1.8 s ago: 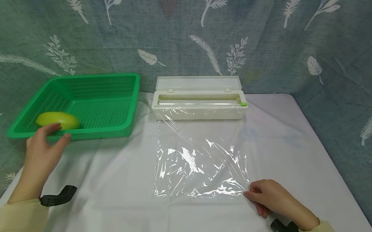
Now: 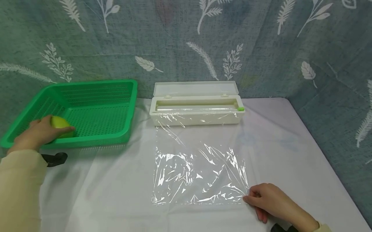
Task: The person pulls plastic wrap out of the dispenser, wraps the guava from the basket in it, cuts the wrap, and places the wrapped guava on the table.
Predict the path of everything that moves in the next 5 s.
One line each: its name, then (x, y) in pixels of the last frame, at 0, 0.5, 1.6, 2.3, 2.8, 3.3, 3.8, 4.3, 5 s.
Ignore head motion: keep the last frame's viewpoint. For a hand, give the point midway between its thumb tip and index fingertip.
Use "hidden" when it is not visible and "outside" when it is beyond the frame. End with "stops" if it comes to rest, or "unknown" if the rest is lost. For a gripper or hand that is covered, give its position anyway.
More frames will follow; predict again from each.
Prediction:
green guava: (58, 127) (60, 126) (67, 121) (67, 120) (64, 110) (65, 100) (104, 97) (163, 124) (203, 150)
left hand: (54, 122) (54, 122) (60, 122) (59, 117) (57, 110) (55, 100) (92, 98) (154, 127) (193, 150)

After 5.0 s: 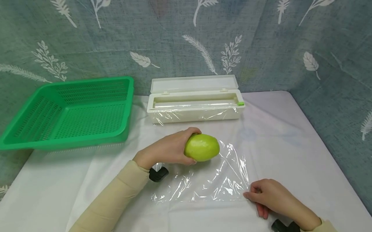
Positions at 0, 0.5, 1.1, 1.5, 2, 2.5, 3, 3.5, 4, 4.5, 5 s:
left hand: (191, 148) (192, 151) (190, 149) (189, 149) (187, 147) (186, 161) (190, 188) (181, 200) (179, 193) (172, 182) (176, 170)
right hand: (241, 199) (241, 199) (243, 196) (250, 192) (252, 197) (221, 189) (207, 194) (209, 198) (211, 194) (210, 183) (212, 175)

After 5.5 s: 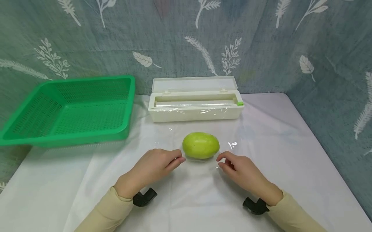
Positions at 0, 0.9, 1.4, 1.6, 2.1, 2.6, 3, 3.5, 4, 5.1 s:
clear plastic wrap sheet: (200, 151) (200, 147) (200, 143) (200, 143) (200, 143) (200, 142) stops
left hand: (172, 162) (171, 152) (172, 140) (175, 139) (173, 137) (173, 134) (172, 133) (177, 132) (175, 135) (188, 134)
right hand: (211, 164) (219, 151) (216, 141) (215, 141) (215, 140) (216, 138) (215, 138) (211, 138) stops

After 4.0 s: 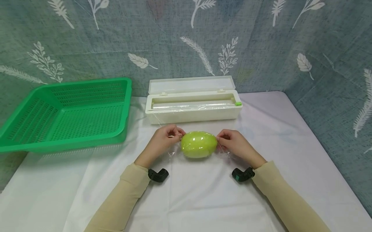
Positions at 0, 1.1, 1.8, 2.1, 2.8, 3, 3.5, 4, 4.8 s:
left hand: (172, 137) (185, 136) (190, 145) (190, 144) (190, 143) (190, 143) (186, 140) (170, 137) (173, 127)
right hand: (209, 139) (210, 141) (214, 135) (217, 132) (196, 145) stops

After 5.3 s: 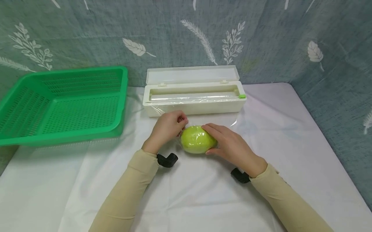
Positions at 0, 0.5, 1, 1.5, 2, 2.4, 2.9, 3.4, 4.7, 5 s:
clear plastic wrap sheet: (197, 133) (197, 133) (197, 133) (198, 133) (198, 133) (198, 132) (199, 131) (201, 130) (203, 130) (204, 131)
left hand: (181, 122) (179, 127) (178, 127) (187, 126) (186, 124) (184, 123) (188, 120) (196, 136) (196, 135) (201, 134)

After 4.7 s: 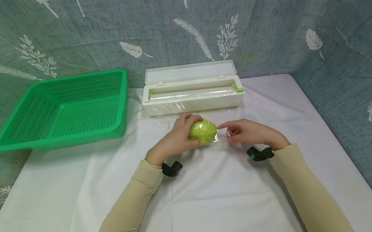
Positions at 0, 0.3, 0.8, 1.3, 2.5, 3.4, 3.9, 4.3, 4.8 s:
left hand: (193, 131) (198, 130) (199, 131) (200, 131) (200, 131) (201, 130) stops
right hand: (215, 134) (223, 130) (216, 122) (211, 118) (207, 119) (203, 120) (202, 118) (205, 118) (210, 114)

